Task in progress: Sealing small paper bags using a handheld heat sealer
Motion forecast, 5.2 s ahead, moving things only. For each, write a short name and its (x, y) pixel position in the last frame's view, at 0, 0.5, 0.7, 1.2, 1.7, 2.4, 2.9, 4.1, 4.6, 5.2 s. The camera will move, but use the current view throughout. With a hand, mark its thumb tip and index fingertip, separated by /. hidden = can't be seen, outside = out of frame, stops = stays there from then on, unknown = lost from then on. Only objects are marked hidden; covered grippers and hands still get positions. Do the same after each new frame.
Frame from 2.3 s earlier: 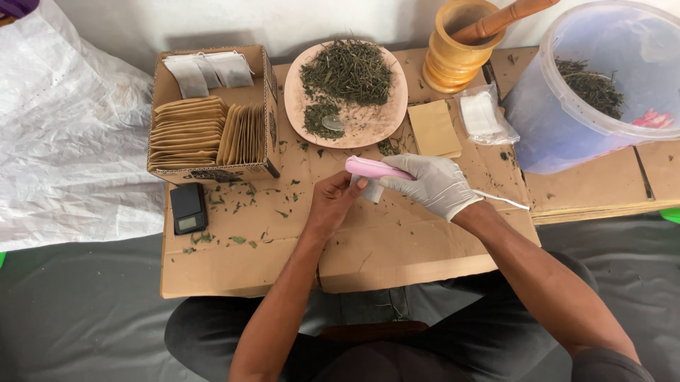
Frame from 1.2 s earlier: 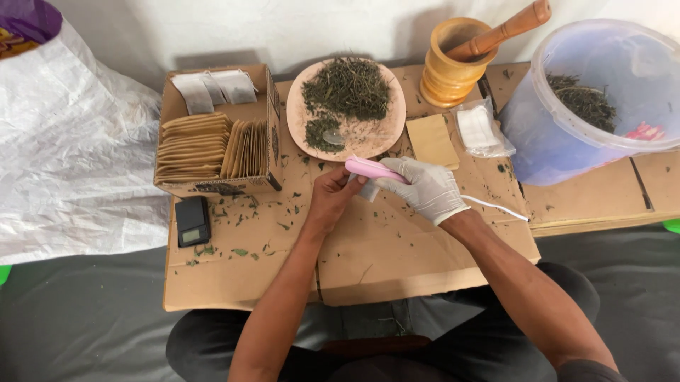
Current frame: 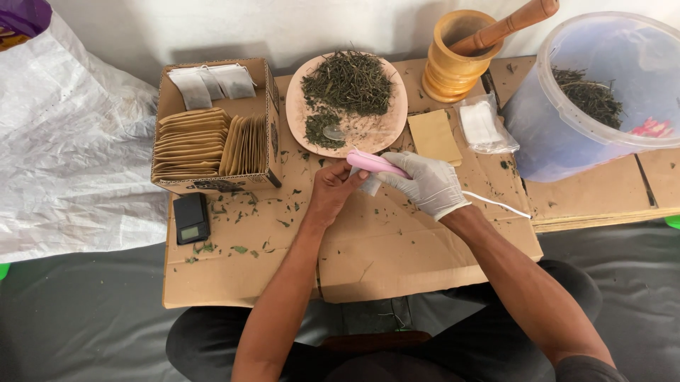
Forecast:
pink handheld heat sealer: (380, 163) (380, 165) (380, 166) (387, 166) (409, 199) (435, 205) stops
small white tea bag: (368, 183) (368, 183) (368, 183) (358, 170) (345, 160) (346, 160) (346, 161) (395, 168) (396, 172) (384, 174)
brown paper envelope: (433, 138) (433, 138) (433, 138) (433, 138) (433, 138) (433, 138) (436, 142) (412, 160) (406, 181) (396, 184)
left hand: (368, 172)/(368, 161) (368, 172)/(368, 161) (368, 172)/(368, 160) (360, 165)/(360, 159) (343, 155)/(344, 154) (344, 156)/(345, 155) (344, 157)/(345, 155) (389, 172)/(388, 164) (391, 174)/(393, 169) (382, 176)/(383, 174)
right hand: (377, 178)/(382, 156) (378, 178)/(382, 157) (379, 178)/(382, 157) (390, 178)/(389, 145) (395, 207)/(396, 177) (445, 168)/(436, 141) (450, 172)/(447, 159) (421, 143)/(428, 137) (414, 143)/(406, 112) (393, 169)/(389, 148)

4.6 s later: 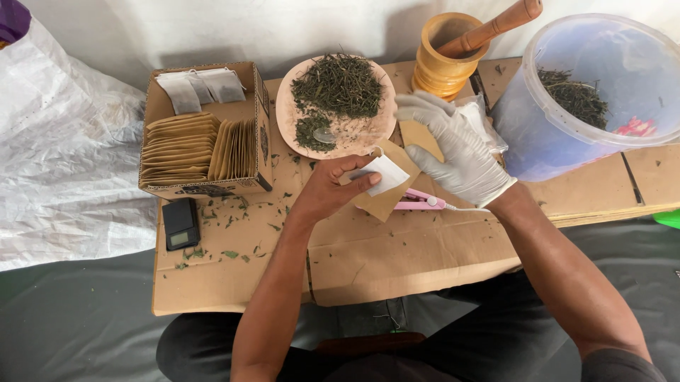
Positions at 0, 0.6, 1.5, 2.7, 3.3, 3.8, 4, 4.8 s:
small white tea bag: (384, 174) (372, 176) (403, 164) (395, 199) (396, 198) (406, 209) (400, 212) (417, 174)
brown paper envelope: (390, 183) (381, 186) (367, 182) (380, 182) (396, 173) (402, 175) (399, 176) (409, 173)
left hand: (378, 176)/(380, 171) (370, 178)/(371, 176) (353, 173)/(371, 169) (378, 167)/(369, 170) (402, 175)/(390, 179) (416, 200)/(413, 144) (417, 203)/(412, 150) (424, 201)/(424, 137)
right hand: (399, 145)/(391, 114) (381, 171)/(376, 149) (393, 177)/(394, 159) (390, 170)/(391, 181) (397, 178)/(410, 173) (409, 183)/(406, 185) (410, 185)/(409, 190) (402, 175)/(399, 171)

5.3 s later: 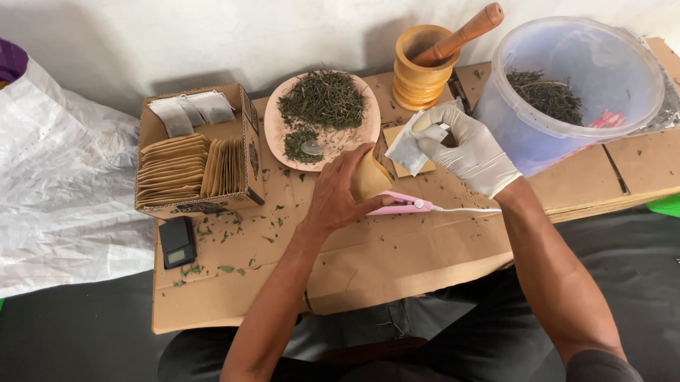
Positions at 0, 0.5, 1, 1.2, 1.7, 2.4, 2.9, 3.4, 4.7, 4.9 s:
small white tea bag: (410, 147) (401, 160) (392, 162) (389, 160) (385, 158) (381, 155) (380, 161) (374, 166) (355, 189) hidden
brown paper envelope: (371, 178) (370, 183) (372, 184) (369, 183) (368, 181) (367, 178) (359, 174) (355, 178) (347, 189) (352, 189)
left hand: (392, 203)/(371, 144) (393, 208)/(374, 148) (398, 212)/(371, 143) (396, 208)/(370, 143) (397, 202)/(364, 141) (395, 200)/(358, 139) (388, 186)/(346, 139) (386, 188)/(348, 145) (362, 190)/(347, 164) (368, 195)/(350, 167)
right hand: (417, 141)/(417, 123) (407, 160)/(405, 145) (397, 155)/(397, 143) (395, 156)/(394, 141) (390, 154)/(388, 139) (378, 153)/(379, 138) (380, 165)/(385, 155) (374, 174)/(378, 167) (342, 212)/(349, 200) (347, 211)/(351, 197)

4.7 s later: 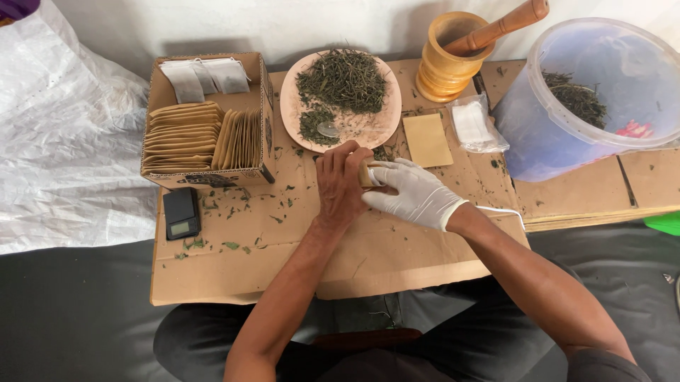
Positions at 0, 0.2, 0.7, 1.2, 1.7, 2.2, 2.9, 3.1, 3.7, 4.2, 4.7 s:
brown paper envelope: (367, 174) (370, 175) (379, 162) (383, 175) (381, 174) (368, 151) (374, 194) (381, 194) (390, 205) (387, 201) (385, 189)
left hand: (383, 177)/(371, 148) (389, 182)/(374, 151) (323, 153)/(354, 133) (340, 159)/(374, 151) (376, 196)/(380, 170) (369, 170)/(368, 156) (373, 170)/(373, 167) (366, 167)/(369, 158) (374, 169)/(384, 162) (374, 165)/(383, 165) (384, 161)/(386, 156)
right hand: (358, 197)/(366, 186) (361, 197)/(365, 184) (388, 174)/(382, 164) (373, 201)/(358, 176) (389, 193)/(381, 177) (413, 151)/(425, 120) (387, 172)/(395, 173) (395, 164)/(393, 155) (408, 164)/(402, 160) (408, 172)/(402, 155) (400, 171)/(401, 162)

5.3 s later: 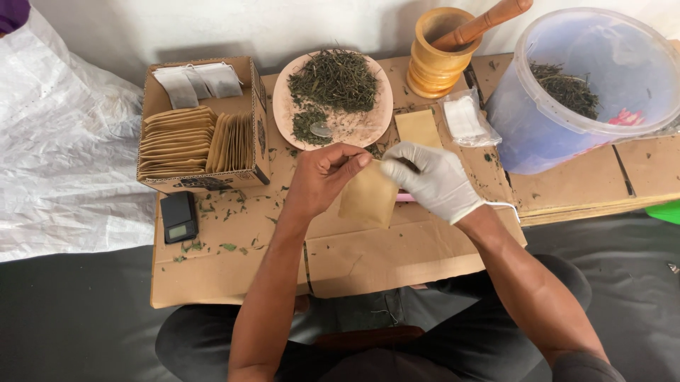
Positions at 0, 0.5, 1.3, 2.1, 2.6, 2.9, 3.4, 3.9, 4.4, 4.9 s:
pink handheld heat sealer: (405, 197) (405, 197) (391, 191) (388, 171) (378, 167) (375, 168) (367, 177) stops
brown paper envelope: (369, 194) (365, 199) (338, 161) (362, 180) (360, 184) (359, 191) (357, 200) stops
left hand: (365, 160)/(370, 158) (363, 168)/(366, 162) (338, 164)/(333, 150) (361, 184)/(358, 172) (362, 186)/(360, 173) (365, 190)/(360, 177) (367, 190)/(363, 193) stops
right hand: (381, 158)/(384, 158) (381, 175)/(382, 178) (395, 206)/(395, 176) (386, 190)/(390, 158) (382, 183)/(384, 158) (382, 184)/(384, 161) (377, 190)/(380, 168) (375, 190)/(378, 168) stops

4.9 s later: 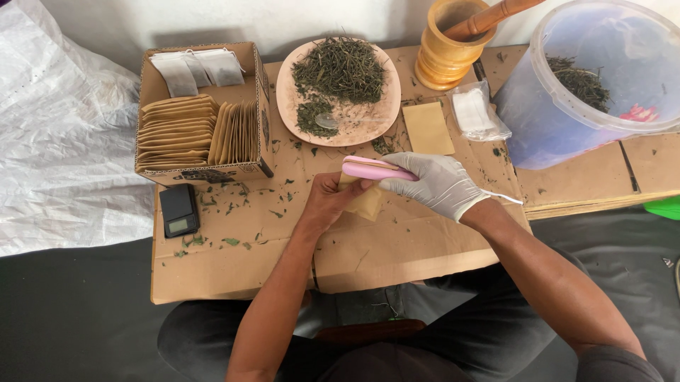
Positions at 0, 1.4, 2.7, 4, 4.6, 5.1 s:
pink handheld heat sealer: (381, 170) (381, 170) (379, 170) (405, 149) (417, 169) (411, 180)
brown paper envelope: (363, 196) (363, 195) (361, 195) (362, 185) (347, 175) (192, 93)
left hand: (375, 181)/(372, 185) (373, 182)/(369, 188) (371, 181)/(368, 188) (368, 180)/(365, 186) (349, 174)/(346, 187) (184, 86)/(191, 97)
right hand: (381, 185)/(386, 160) (382, 185)/(385, 162) (381, 183)/(383, 162) (399, 167)/(402, 134) (416, 188)/(420, 155) (413, 186)/(394, 158)

